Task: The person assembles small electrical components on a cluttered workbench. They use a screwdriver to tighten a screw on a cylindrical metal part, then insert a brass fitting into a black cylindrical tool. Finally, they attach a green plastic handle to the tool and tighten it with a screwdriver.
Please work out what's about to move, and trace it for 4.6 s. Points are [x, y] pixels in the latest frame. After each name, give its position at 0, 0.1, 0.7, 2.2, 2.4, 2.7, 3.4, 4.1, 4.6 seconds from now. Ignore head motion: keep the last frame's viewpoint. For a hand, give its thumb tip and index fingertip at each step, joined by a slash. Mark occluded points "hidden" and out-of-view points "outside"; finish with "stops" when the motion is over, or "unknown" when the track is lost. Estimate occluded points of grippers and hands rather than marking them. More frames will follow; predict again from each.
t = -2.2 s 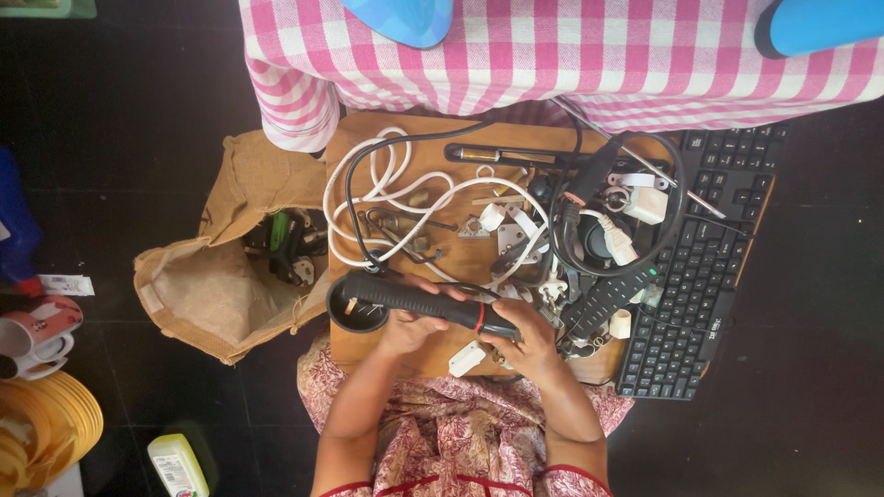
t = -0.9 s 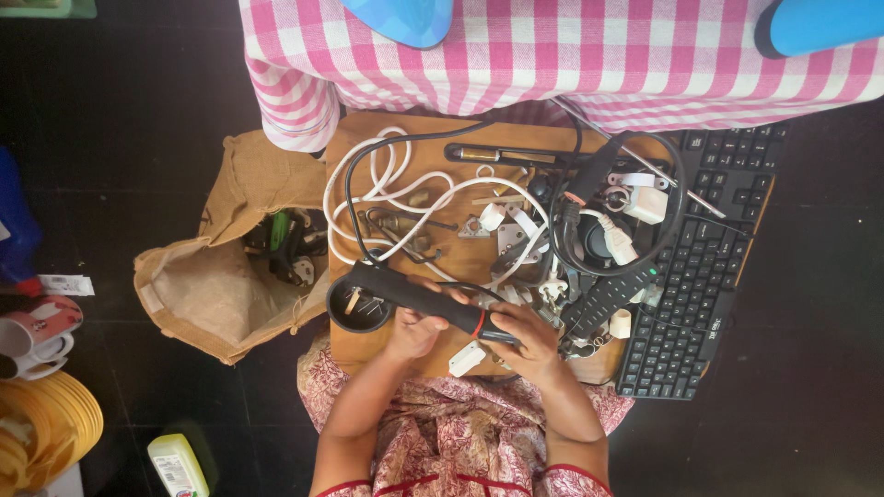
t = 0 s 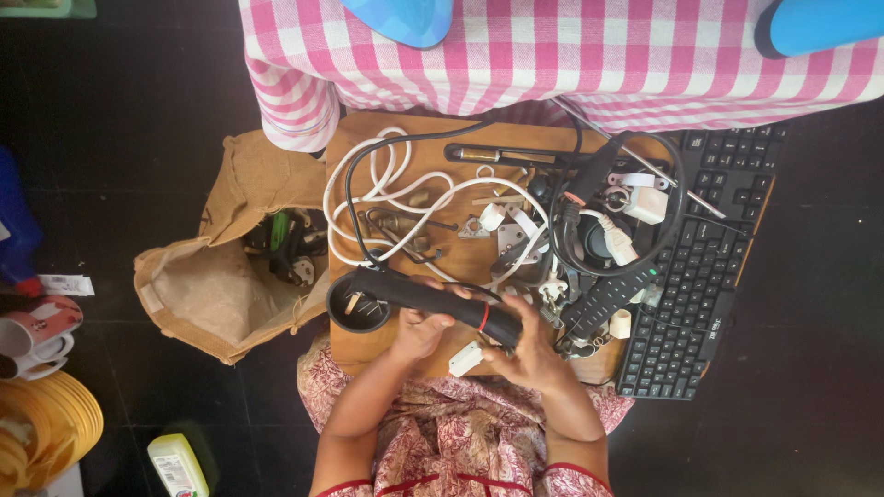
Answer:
black flashlight with red ring: [435, 304] [438, 304] [440, 301] [438, 308] [438, 300] [440, 304] [434, 298] [435, 348] [425, 335]
left hand: [451, 322]/[439, 288] [448, 323]/[439, 290] [444, 319]/[439, 286] [451, 330]/[444, 296] [450, 318]/[443, 285] [449, 325]/[441, 292] [444, 315]/[437, 285] [453, 368]/[455, 342] [453, 361]/[441, 330]
right hand: [469, 341]/[501, 281] [473, 336]/[491, 286] [478, 330]/[494, 307] [493, 346]/[488, 296] [463, 340]/[497, 283] [490, 342]/[480, 307] [466, 335]/[503, 294] [475, 317]/[488, 315] [469, 331]/[491, 316]

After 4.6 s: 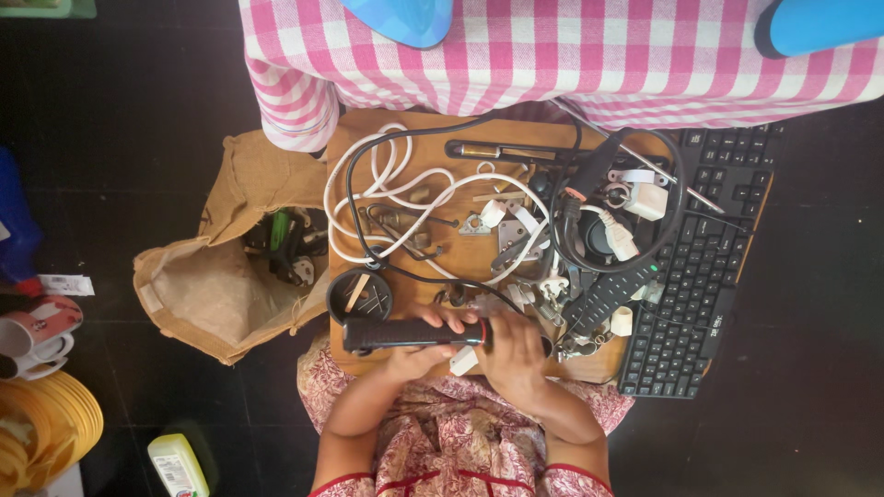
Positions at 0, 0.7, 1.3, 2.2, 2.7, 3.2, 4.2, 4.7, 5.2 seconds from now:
black flashlight with red ring: [425, 333] [419, 383] [424, 384] [289, 251] stops
green flashlight body: [279, 231] [279, 231] [279, 231] [279, 231] [279, 231] [279, 231] [272, 314] [266, 375] [468, 310]
left hand: [454, 359]/[441, 329] [457, 413]/[450, 389] [419, 348]/[396, 355] [295, 288]/[266, 270] [489, 237]/[492, 207] [275, 274]/[269, 275] [317, 188]/[285, 173] [212, 410]/[215, 393] [438, 343]/[432, 307]
right hand: [469, 330]/[492, 314] [436, 366]/[450, 357] [458, 415]/[470, 405] [554, 363]/[578, 333] [586, 359]/[607, 331] [546, 331]/[562, 306] [529, 306]/[541, 284] [489, 373]/[507, 329] [580, 311]/[558, 266]

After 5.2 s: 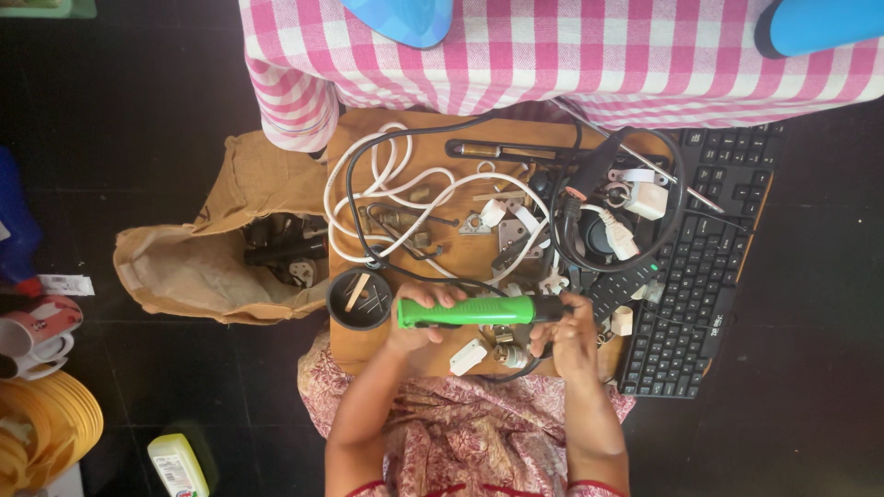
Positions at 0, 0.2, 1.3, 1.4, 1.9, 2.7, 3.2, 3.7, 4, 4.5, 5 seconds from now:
green flashlight body: [466, 312] [457, 327] [435, 327] [434, 320] [437, 330] [382, 307] [368, 318] [399, 335] [542, 414] [456, 419] [329, 333]
black flashlight head: [550, 308] [540, 334] [522, 341] [521, 349] [526, 341] [561, 287] hidden hidden hidden hidden hidden
blue and yellow battery: hidden hidden hidden hidden hidden hidden hidden hidden hidden [568, 316] [553, 303]
left hand: [435, 344]/[429, 309] [427, 355]/[427, 318] [440, 353]/[436, 315] [435, 344]/[434, 309] [440, 357]/[439, 322] [351, 314]/[380, 282] [361, 334]/[363, 300] [421, 355]/[404, 322] [561, 438]/[549, 411] [494, 438]/[468, 398] [325, 358]/[324, 314]
right hand: [576, 313]/[555, 268] [545, 319]/[531, 286] [503, 349]/[508, 310] [494, 357]/[506, 320] [500, 349]/[506, 304] [544, 294]/[575, 264] [439, 342]/[441, 308] [518, 344]/[514, 318] [597, 311]/[555, 295] [579, 311]/[576, 292] [560, 292]/[556, 270]

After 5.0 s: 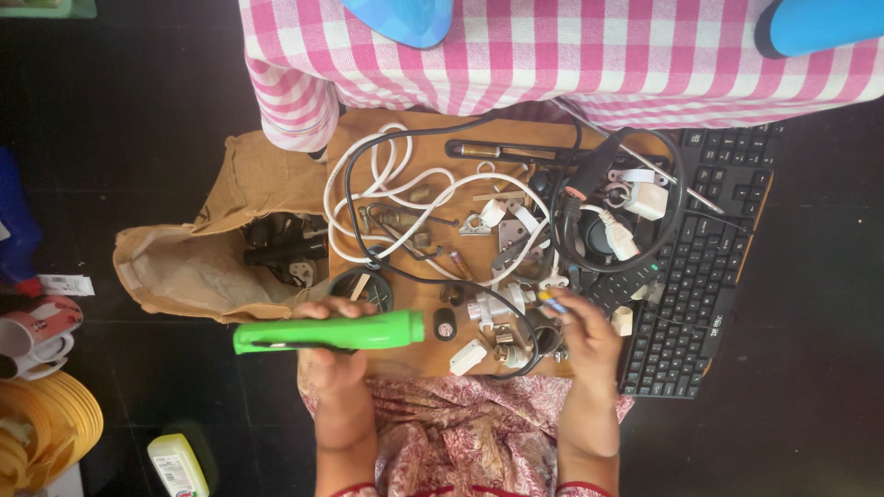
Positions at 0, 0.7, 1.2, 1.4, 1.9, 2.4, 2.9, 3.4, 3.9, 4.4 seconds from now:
green flashlight body: [329, 333] [328, 306] [405, 315] [411, 313] [421, 327] [437, 316] [434, 312] [423, 309] [412, 320] [367, 318]
blue and yellow battery: [552, 302] [513, 275] [490, 259] stops
silvery battery: [457, 261] [496, 291] [528, 316] [539, 334] [521, 360] [513, 392] [510, 370] [461, 368] [450, 379] hidden
left hand: [324, 357]/[324, 314] [310, 312]/[313, 271] [413, 326]/[396, 272] [414, 326]/[395, 261] [405, 333]/[420, 278] [425, 319]/[437, 274] [423, 315]/[430, 270] [408, 311]/[424, 272] [391, 324]/[413, 280] [337, 323]/[369, 279]
right hand: [560, 292]/[555, 270] [452, 269]/[447, 240] [533, 318]/[525, 293] [557, 327]/[537, 303] [535, 390]/[526, 365] [497, 394]/[517, 392] [500, 370]/[514, 361] [457, 381]/[464, 370] [443, 397]/[449, 385] [487, 210]/[482, 191]

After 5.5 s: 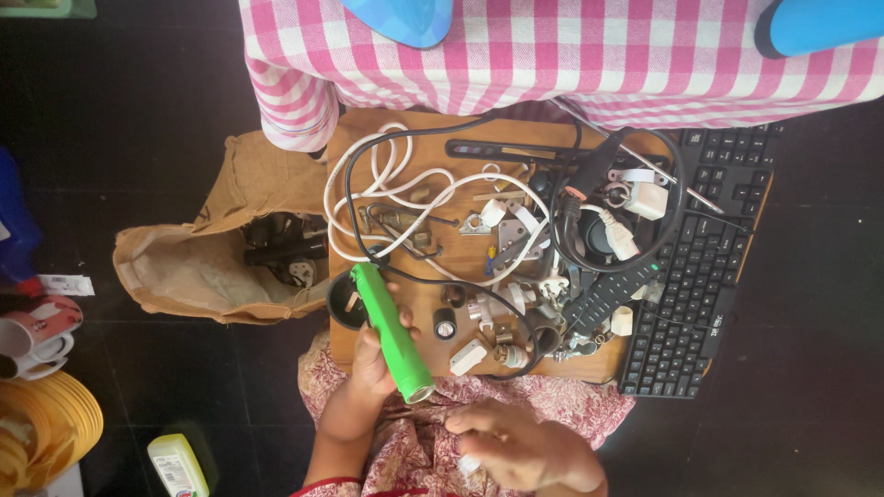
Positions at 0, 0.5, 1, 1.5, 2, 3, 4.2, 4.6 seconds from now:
green flashlight body: [391, 331] [394, 341] [395, 342] [386, 337] [368, 334] [379, 318] [479, 241] [467, 234]
gold battery: [468, 464] [433, 442] [431, 425] hidden hidden hidden hidden hidden
gold battery: hidden hidden hidden hidden hidden [445, 384] [542, 278] hidden
left hand: [364, 338]/[393, 289] [364, 348]/[395, 297] [367, 348]/[398, 297] [357, 340]/[389, 291] [336, 338]/[371, 287] [355, 327]/[375, 278] [480, 245]/[481, 228] [470, 240]/[470, 221]
right hand: [478, 446]/[465, 441] [444, 470]/[437, 462] [429, 440]/[444, 446] [434, 429]/[446, 396] [530, 180]/[519, 158] [449, 404]/[455, 375] [532, 269]/[548, 263] [528, 283]/[532, 263]

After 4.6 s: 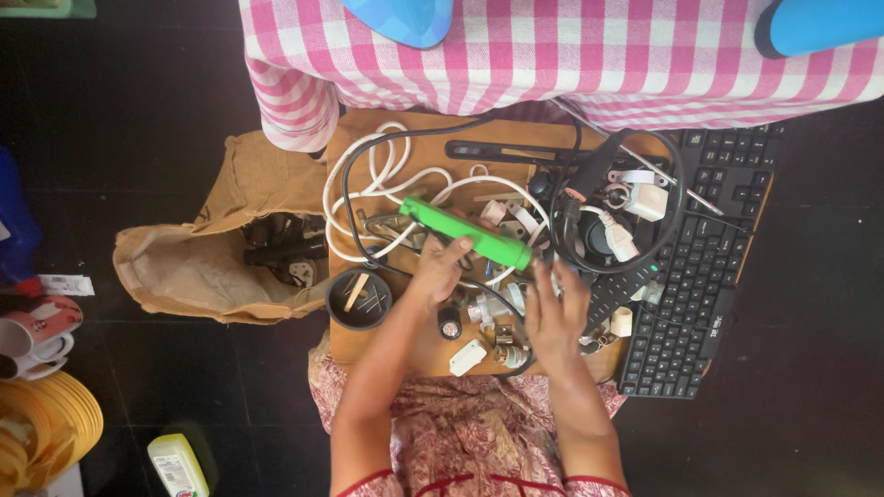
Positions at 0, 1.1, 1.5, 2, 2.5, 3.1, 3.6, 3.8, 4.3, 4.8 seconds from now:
green flashlight body: [466, 233] [464, 260] [467, 274] [469, 285] [472, 281] [472, 283] [467, 274] stops
black flashlight head: hidden [559, 299] [563, 301] [566, 293] [566, 289] [563, 297] [560, 293] [561, 290] [561, 290] [595, 294]
left hand: [469, 240]/[469, 220] [465, 277]/[465, 243] [473, 292]/[460, 256] [480, 306]/[462, 273] [484, 301]/[464, 269] [486, 303]/[466, 269] [477, 292]/[460, 259] stops
right hand: [527, 283]/[531, 262] [544, 297]/[571, 272] [554, 301]/[576, 268] [561, 291]/[572, 248] [550, 288]/[573, 254] [544, 296]/[567, 275] [544, 290]/[567, 266] [545, 285]/[568, 262] [544, 282]/[570, 260] [599, 287]/[640, 277]

